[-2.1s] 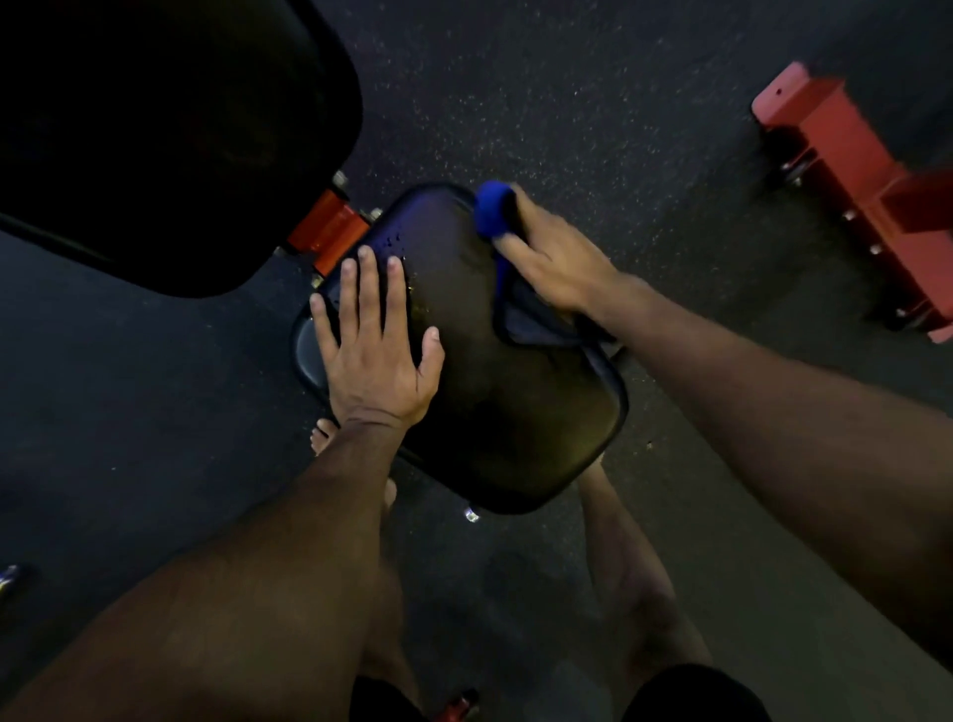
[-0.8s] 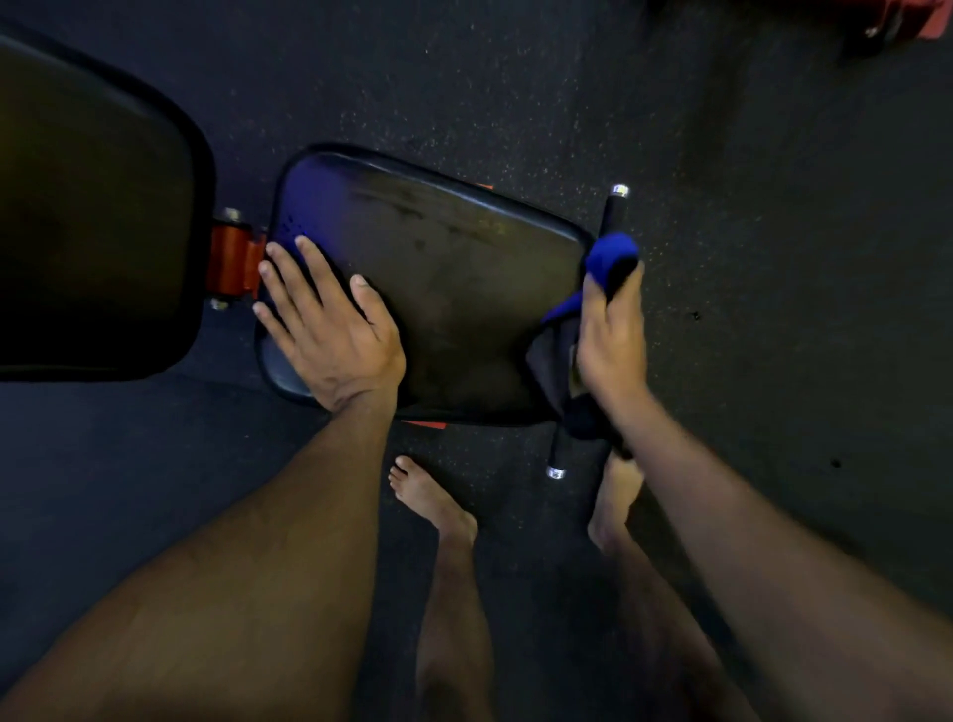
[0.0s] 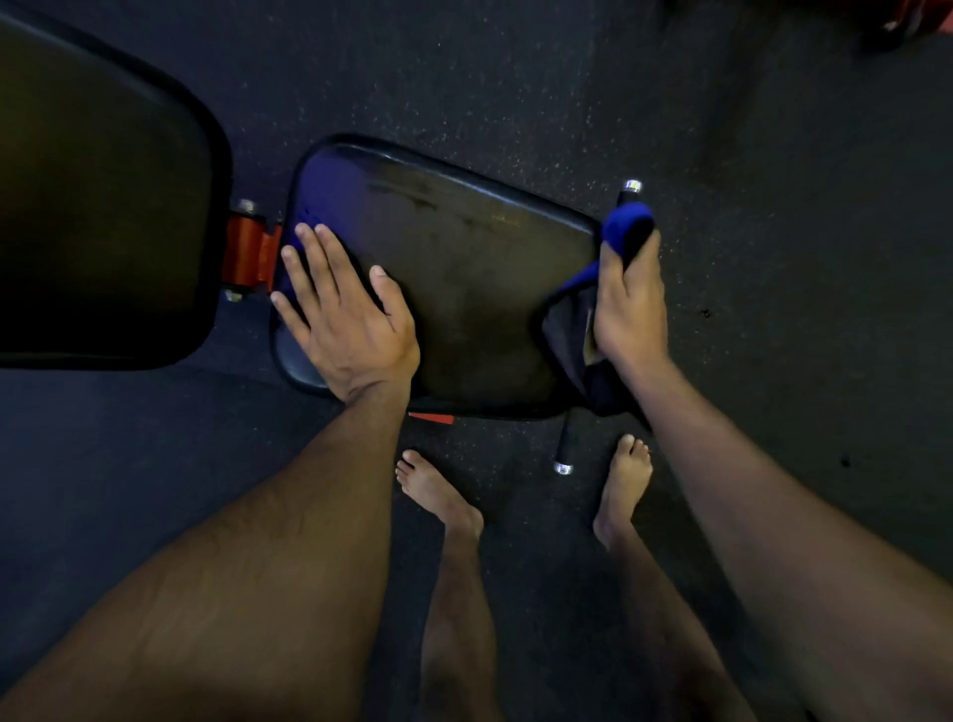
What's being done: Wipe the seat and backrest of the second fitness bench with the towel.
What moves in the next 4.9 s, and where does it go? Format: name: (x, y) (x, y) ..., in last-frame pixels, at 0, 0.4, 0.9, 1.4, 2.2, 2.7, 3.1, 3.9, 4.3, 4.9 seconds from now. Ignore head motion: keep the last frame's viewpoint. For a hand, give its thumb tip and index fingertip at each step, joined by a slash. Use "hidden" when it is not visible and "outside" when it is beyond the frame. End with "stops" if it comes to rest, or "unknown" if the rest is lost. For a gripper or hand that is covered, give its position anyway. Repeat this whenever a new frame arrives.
blue and black towel: (599, 301) (576, 427) (374, 148) (284, 280) (304, 227) (287, 256) (321, 331) (544, 351) (548, 311) (556, 281)
left hand: (369, 276)/(314, 236) (376, 273)/(322, 230) outside outside outside outside outside (316, 297)/(284, 239) stops
right hand: (611, 247)/(621, 236) (574, 403)/(600, 354) (362, 218)/(296, 177) (289, 411)/(275, 382) (283, 341)/(265, 308) (239, 370)/(207, 342) (282, 399)/(242, 361) (512, 387)/(510, 310) (512, 328)/(483, 266) (566, 314)/(485, 277)

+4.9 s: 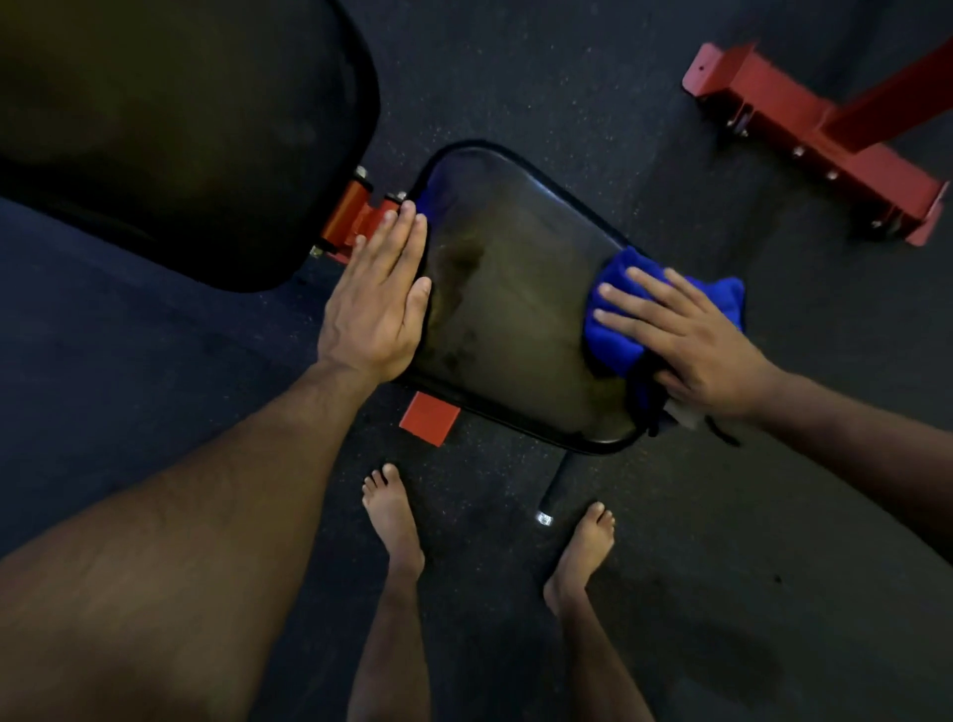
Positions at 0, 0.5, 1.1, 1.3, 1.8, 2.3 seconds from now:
blue and black towel: (655, 327) (611, 268) (617, 348) (605, 368) (600, 382) (481, 327)
left hand: (419, 276)/(410, 217) (420, 274)/(413, 215) (206, 222)/(227, 141) (190, 221)/(217, 133) (176, 205)/(200, 118) (188, 213)/(214, 124)
right hand: (652, 360)/(588, 305) (588, 293)/(534, 234) (604, 372)/(540, 317) (558, 419)/(510, 368) (566, 437)/(506, 376) (452, 374)/(393, 331)

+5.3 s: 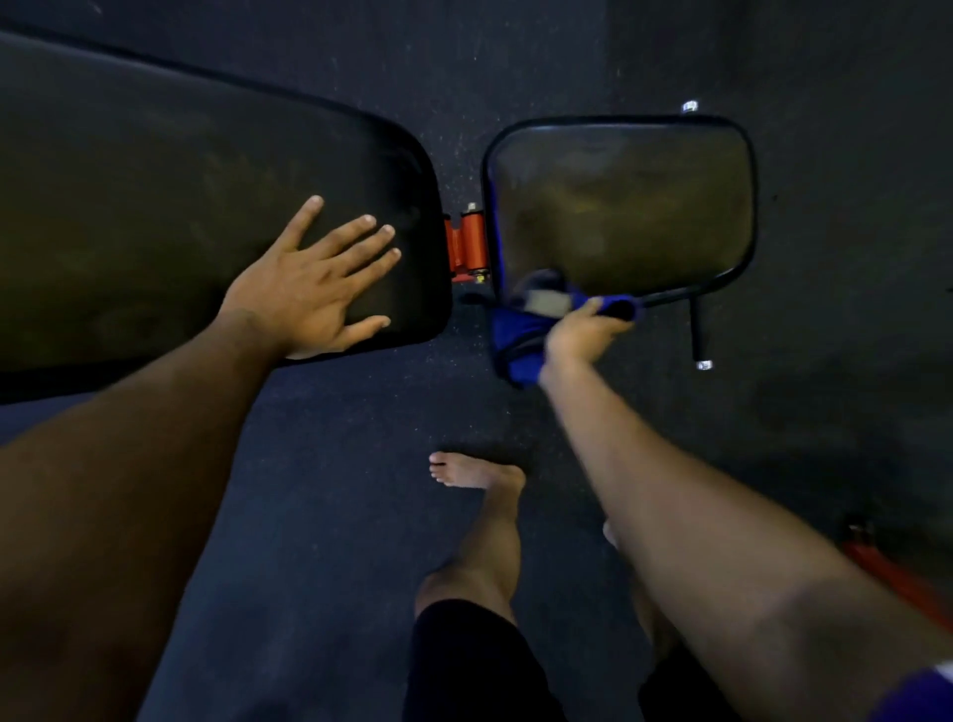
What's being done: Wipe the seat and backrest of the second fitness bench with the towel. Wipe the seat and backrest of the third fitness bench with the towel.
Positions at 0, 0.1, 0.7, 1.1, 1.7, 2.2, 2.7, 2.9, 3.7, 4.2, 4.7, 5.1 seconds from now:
blue and black towel: hidden (486, 354) (483, 440) outside outside outside outside outside outside hidden hidden hidden
left hand: (385, 316)/(396, 245) (383, 314)/(392, 244) (313, 424)/(314, 349) outside outside outside outside outside outside outside outside unknown

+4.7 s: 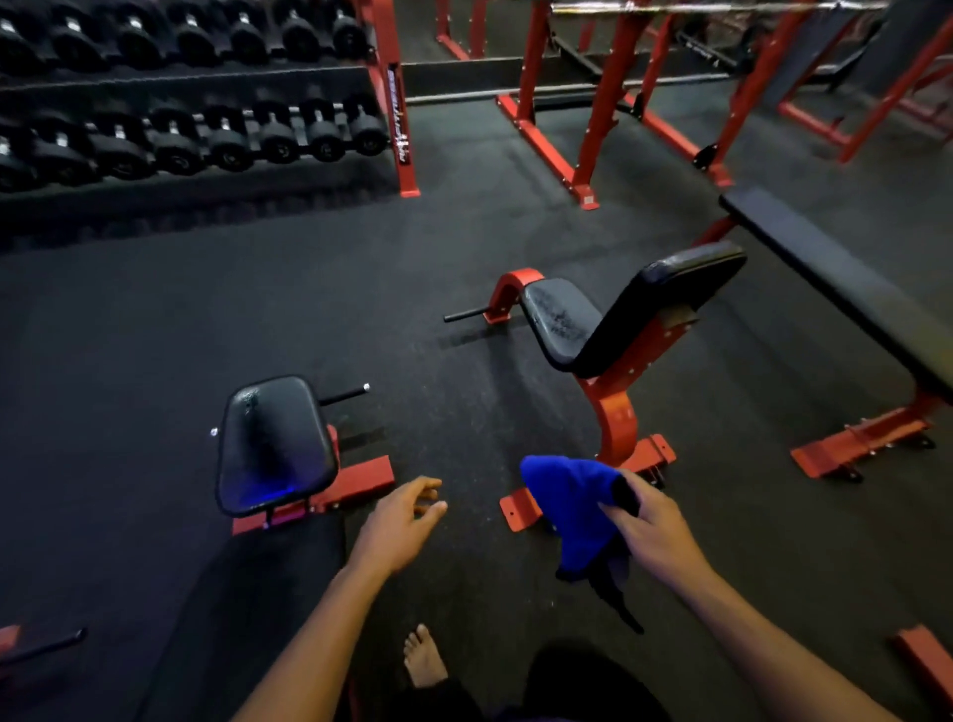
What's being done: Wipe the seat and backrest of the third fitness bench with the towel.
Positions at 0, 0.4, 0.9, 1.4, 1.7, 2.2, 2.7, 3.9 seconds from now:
blue and black towel: (581, 514) (580, 366) (601, 248) (603, 203) (621, 206) (625, 192) (615, 215) (716, 246)
left hand: (444, 499)/(442, 476) (482, 383)/(484, 370) (488, 288)/(496, 278) (521, 200)/(530, 200) (573, 176)/(582, 182) (577, 177)/(590, 184) (583, 193)/(605, 204) (674, 258)/(674, 268)
right hand: (599, 499)/(588, 480) (597, 356)/(595, 341) (610, 250)/(614, 234) (610, 210)/(617, 195) (626, 209)/(634, 204) (625, 197)/(636, 195) (637, 214)/(656, 211) (719, 239)/(739, 234)

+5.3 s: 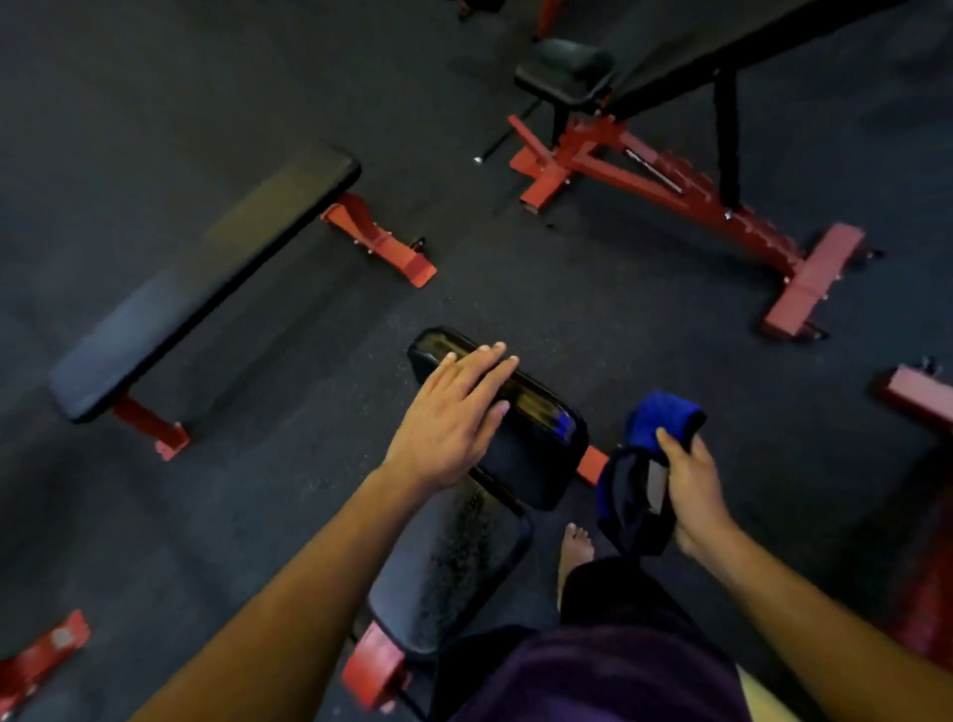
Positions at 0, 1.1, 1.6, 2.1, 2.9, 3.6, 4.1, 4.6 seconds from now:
blue and black towel: (648, 464) (581, 446) (583, 461) (590, 513) (548, 503) (561, 490) (563, 492) (566, 495)
left hand: (502, 402)/(507, 359) (510, 427)/(562, 418) (511, 427)/(563, 416) (525, 442)/(579, 436) unknown
right hand: (649, 432)/(648, 412) (591, 442)/(599, 425) (585, 457)/(593, 443) (598, 510)/(618, 506) (563, 487)/(556, 488) (572, 480)/(581, 459) unknown

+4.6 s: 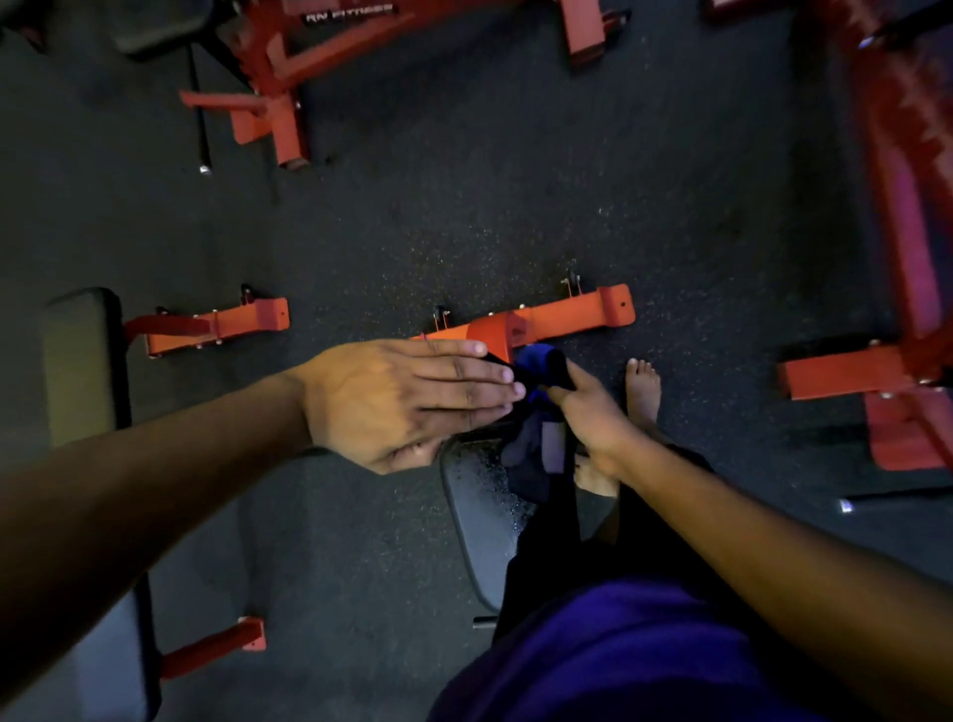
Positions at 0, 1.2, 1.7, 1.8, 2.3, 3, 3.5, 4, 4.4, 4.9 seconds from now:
blue and black towel: (539, 409) (925, 473) (950, 332) (864, 282) (591, 97) outside (250, 72) (91, 225) (157, 405) (332, 421)
left hand: (442, 422)/(493, 385) (454, 393)/(405, 346) (440, 363)/(401, 342) (428, 362)/(396, 338) (413, 355)/(393, 322) (315, 319)/(262, 394) (290, 325)/(240, 409) (275, 346)/(234, 424) (192, 414)/(266, 497) (236, 442)/(259, 499)
right hand: (544, 392)/(526, 362) (932, 411)/(914, 369) outside/(941, 211) (886, 219)/(853, 177) (573, 51)/(538, 28) outside (217, 72)/(207, 94) (63, 269)/(46, 273) (131, 420)/(163, 453) (312, 450)/(333, 463)

